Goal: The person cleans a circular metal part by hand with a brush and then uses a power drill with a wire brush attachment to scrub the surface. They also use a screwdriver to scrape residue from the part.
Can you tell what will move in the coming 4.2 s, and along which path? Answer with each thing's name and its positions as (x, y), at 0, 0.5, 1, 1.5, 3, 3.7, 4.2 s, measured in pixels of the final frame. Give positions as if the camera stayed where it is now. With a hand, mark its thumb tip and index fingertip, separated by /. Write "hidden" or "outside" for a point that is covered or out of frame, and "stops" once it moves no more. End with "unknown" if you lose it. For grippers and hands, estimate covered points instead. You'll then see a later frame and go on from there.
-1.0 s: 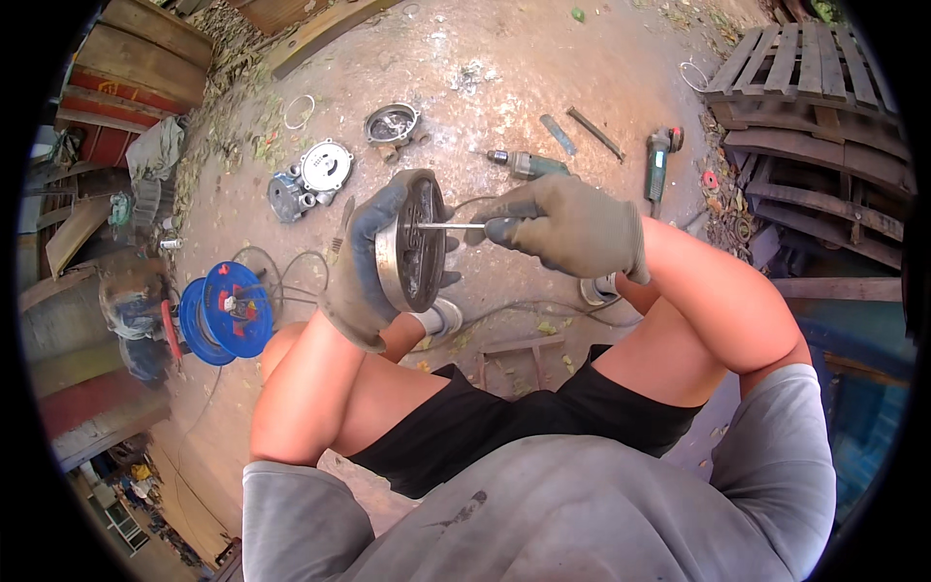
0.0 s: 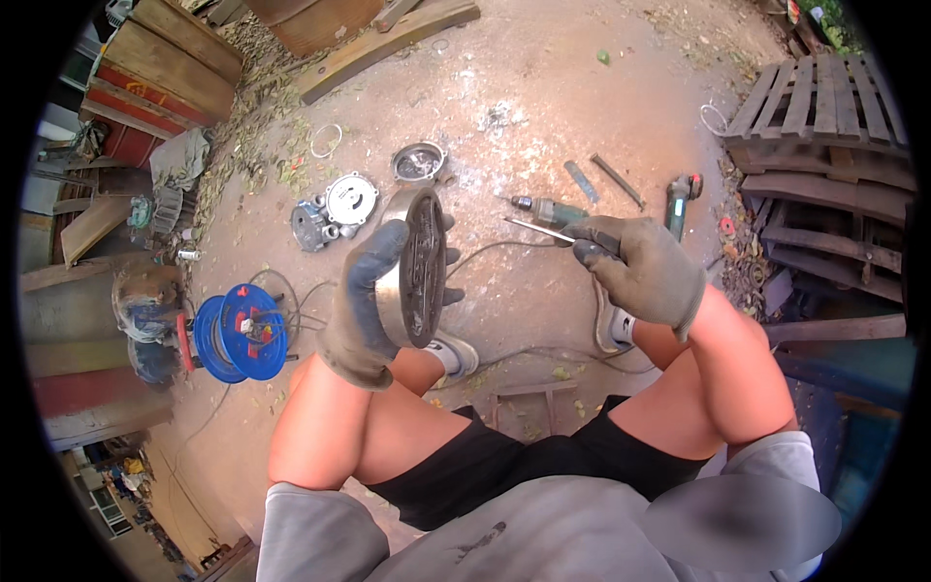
circular metal part: (413, 268) (468, 273) (466, 257) (470, 289) (445, 309) (525, 304) (521, 304)
screwdriver: (560, 236) (540, 220) (520, 205) (536, 202) hidden hidden hidden
left hand: (375, 214)/(429, 199) (466, 236)/(473, 208) (458, 201)/(471, 197) (481, 265)/(482, 204) (344, 230)/(487, 209) (443, 238)/(478, 271) (444, 241)/(475, 271)
right hand: (595, 257)/(577, 242) (661, 162)/(634, 156) (550, 190)/(538, 199) (553, 230)/(528, 233) (566, 211)/(533, 200) (582, 248)/(574, 250) (578, 251)/(572, 251)

